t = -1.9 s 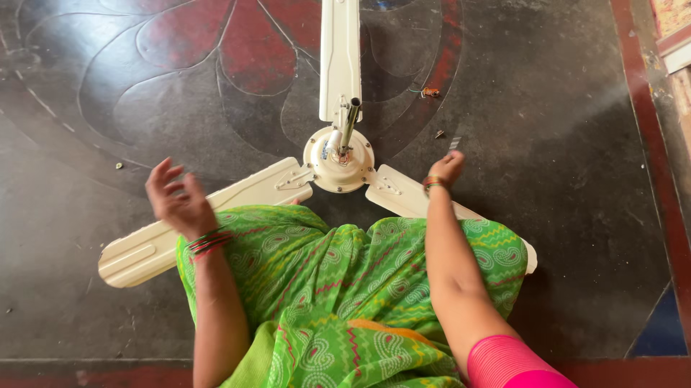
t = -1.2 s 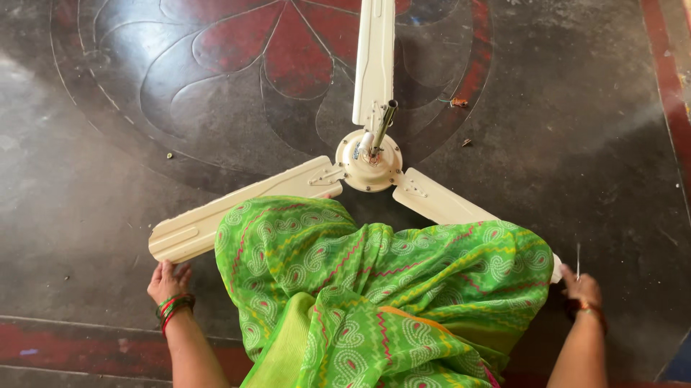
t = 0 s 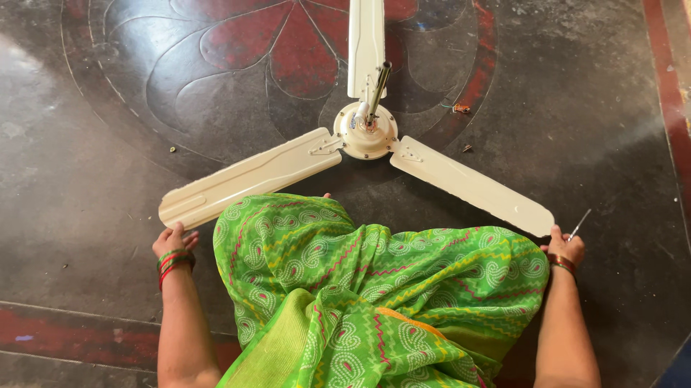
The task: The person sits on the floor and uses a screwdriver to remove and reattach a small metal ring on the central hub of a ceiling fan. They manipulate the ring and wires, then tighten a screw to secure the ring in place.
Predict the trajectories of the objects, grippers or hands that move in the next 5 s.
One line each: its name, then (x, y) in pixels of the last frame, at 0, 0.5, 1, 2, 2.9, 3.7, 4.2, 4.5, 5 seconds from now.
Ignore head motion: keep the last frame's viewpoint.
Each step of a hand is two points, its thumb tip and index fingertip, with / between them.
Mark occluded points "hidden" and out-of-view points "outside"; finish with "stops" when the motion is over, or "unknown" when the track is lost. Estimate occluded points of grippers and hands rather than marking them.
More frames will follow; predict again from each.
cream three-blade ceiling fan: (365, 131) (371, 124) (371, 124) (365, 125) (364, 140) (364, 146) stops
small screwdriver: (574, 231) (590, 203) (433, 156) (423, 159) (426, 164) (419, 161) (403, 161) stops
left hand: (179, 216)/(181, 219) (171, 191)/(156, 184) (367, 91)/(351, 62) (372, 97)/(364, 94) (367, 131)/(366, 116) (371, 148)/(361, 128) (368, 144)/(362, 124) (370, 148)/(359, 125) (372, 152)/(359, 127)
right hand: (553, 215)/(561, 228) (571, 193)/(589, 177) (432, 168)/(430, 156) (421, 163)/(424, 160) (426, 159)/(439, 148) (425, 157)/(429, 147) (408, 159)/(411, 151) (400, 161)/(406, 152) (400, 165)/(407, 156)

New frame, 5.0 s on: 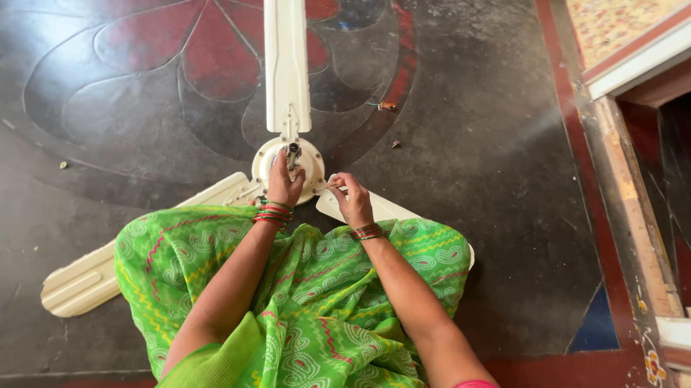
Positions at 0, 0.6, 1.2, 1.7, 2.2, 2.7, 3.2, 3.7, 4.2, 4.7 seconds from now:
small screwdriver: (333, 186) (332, 193) (330, 189) (329, 190) (335, 188) (346, 191) (343, 177) (333, 183) (332, 182) (324, 185)
left hand: (303, 170)/(285, 146) (303, 175)/(286, 149) (305, 176)/(292, 151) (306, 175)/(299, 156) (305, 173)/(299, 154) (304, 174)/(297, 152) (299, 168)/(284, 144) stops
right hand: (331, 185)/(336, 176) (331, 196)/(334, 186) (328, 189)/(337, 182) (325, 195)/(330, 186) (332, 189)/(342, 184) (351, 186)/(360, 174) (354, 181)/(360, 163) (340, 184)/(337, 173) (339, 183)/(337, 172) (324, 187)/(329, 181)

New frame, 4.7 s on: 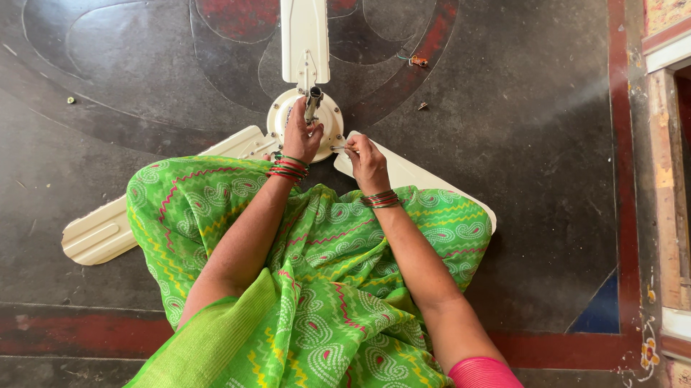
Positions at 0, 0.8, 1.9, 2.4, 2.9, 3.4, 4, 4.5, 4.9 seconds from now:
right hand: (346, 150)/(353, 143) (350, 144)/(358, 138) (349, 148)/(348, 137) (353, 141)/(355, 137) (354, 140)/(359, 137) (356, 140)/(366, 146) (351, 146)/(357, 134) (350, 152)/(348, 135) (353, 147)/(360, 132)

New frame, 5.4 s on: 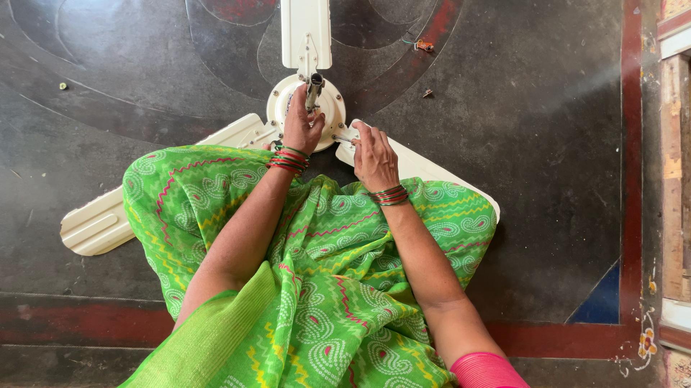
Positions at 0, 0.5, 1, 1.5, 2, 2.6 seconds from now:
small screwdriver: (349, 140) (353, 140) (352, 139) (374, 130) (366, 133) (365, 137)
right hand: (358, 145)/(357, 122) (359, 139)/(368, 125) (362, 145)/(358, 123) (383, 133)/(384, 130) (373, 134)/(378, 131) (371, 136)/(379, 140)

